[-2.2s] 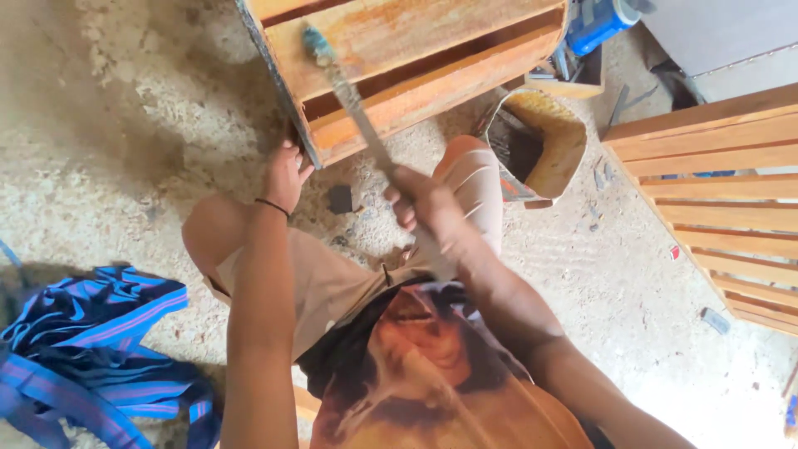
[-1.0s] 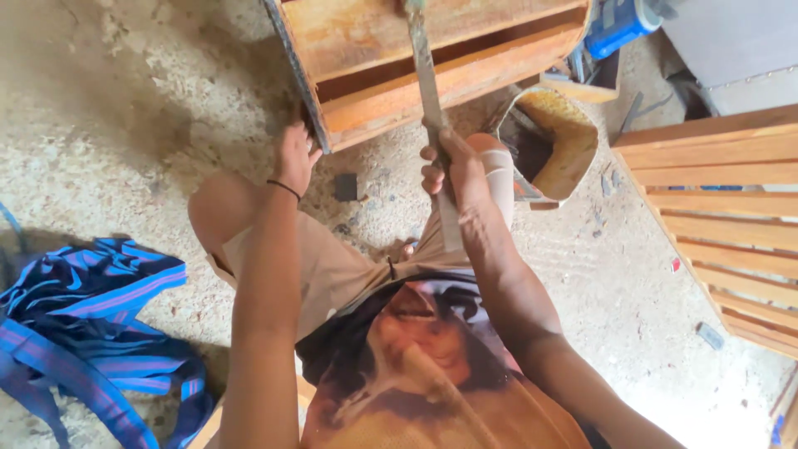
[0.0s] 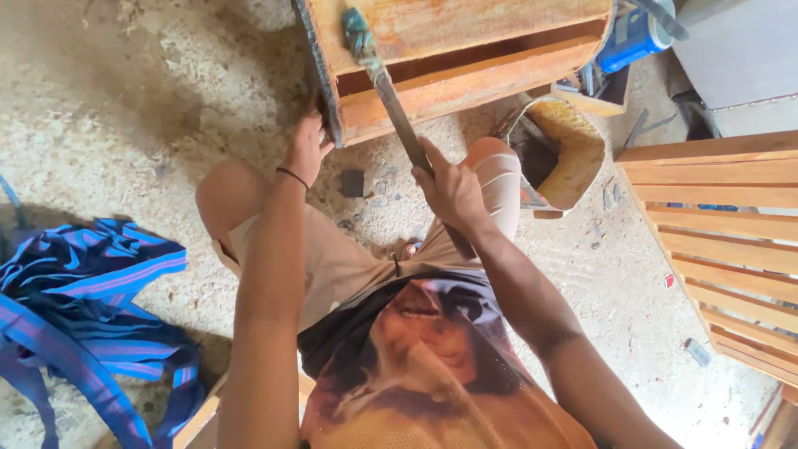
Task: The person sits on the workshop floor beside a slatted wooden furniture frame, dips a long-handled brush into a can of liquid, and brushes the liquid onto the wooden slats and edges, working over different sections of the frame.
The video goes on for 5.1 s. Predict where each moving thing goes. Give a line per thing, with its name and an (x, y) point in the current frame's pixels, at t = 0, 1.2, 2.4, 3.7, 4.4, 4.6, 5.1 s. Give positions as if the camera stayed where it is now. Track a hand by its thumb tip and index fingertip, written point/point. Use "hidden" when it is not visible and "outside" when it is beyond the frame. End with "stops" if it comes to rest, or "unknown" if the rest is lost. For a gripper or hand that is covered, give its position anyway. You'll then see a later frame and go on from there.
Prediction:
long-handled brush: (405, 132) (461, 93) (427, 139) (401, 117) (409, 14) (412, 33) (405, 41)
right hand: (420, 162)/(427, 133) (459, 128)/(477, 139) (456, 173)/(466, 162) (416, 139)/(398, 100) (404, 33)/outside (411, 53)/(397, 15) (424, 52)/(389, 27)

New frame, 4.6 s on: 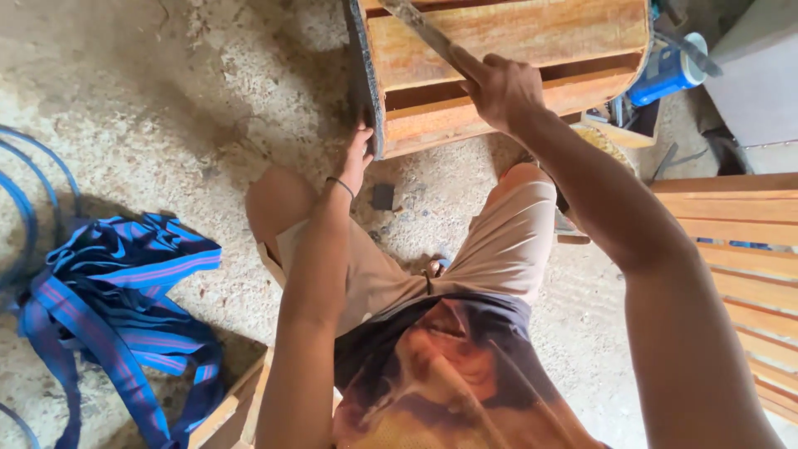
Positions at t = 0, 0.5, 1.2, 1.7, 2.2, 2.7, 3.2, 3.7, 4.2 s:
long-handled brush: (464, 62) (456, 69) (465, 60) (453, 107) (456, 65) (456, 39) (548, 160) (614, 247) (621, 266)
left hand: (368, 127)/(362, 108) (369, 128)/(364, 111) (372, 128)/(364, 105) (371, 131)/(364, 109) (371, 128)/(367, 113) (368, 131)/(363, 114) (366, 124)/(373, 112) (347, 121)/(364, 114) (352, 118)/(361, 104)
right hand: (461, 80)/(452, 45) (473, 80)/(442, 55) (454, 68)/(436, 40) (460, 128)/(442, 101) (451, 74)/(458, 72) (451, 58)/(451, 37) (644, 112)/(649, 95) (610, 243)/(609, 237) (606, 259)/(603, 245)

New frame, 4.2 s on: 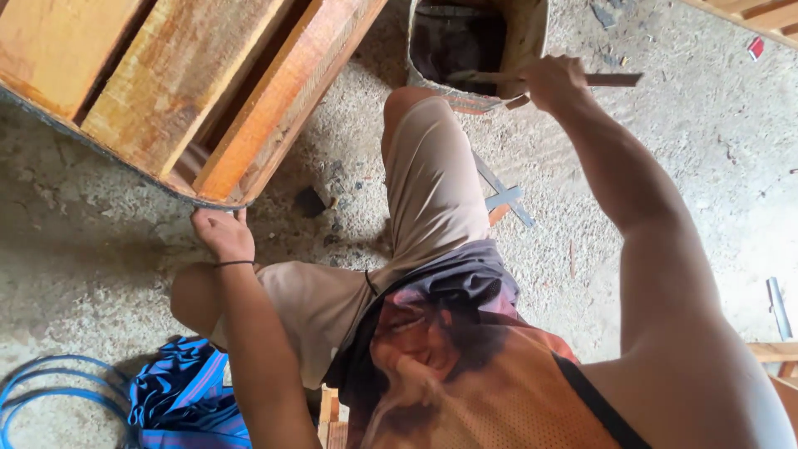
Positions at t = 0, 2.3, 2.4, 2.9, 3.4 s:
long-handled brush: (544, 79) (462, 95) (470, 93) (445, 97) (469, 94)
left hand: (201, 207)/(204, 186) outside outside outside outside
right hand: (524, 86)/(511, 76) (457, 119)/(468, 111) (465, 111)/(462, 115) (436, 114)/(440, 108) (451, 119)/(454, 115)

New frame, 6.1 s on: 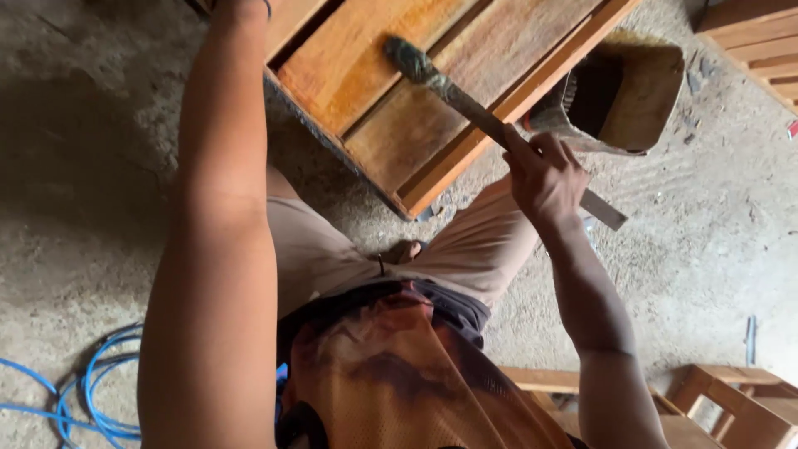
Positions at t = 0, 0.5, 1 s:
long-handled brush: (501, 132) (483, 160) (556, 102)
right hand: (492, 157)/(483, 149) (515, 147)/(512, 134) (539, 126)/(538, 116)

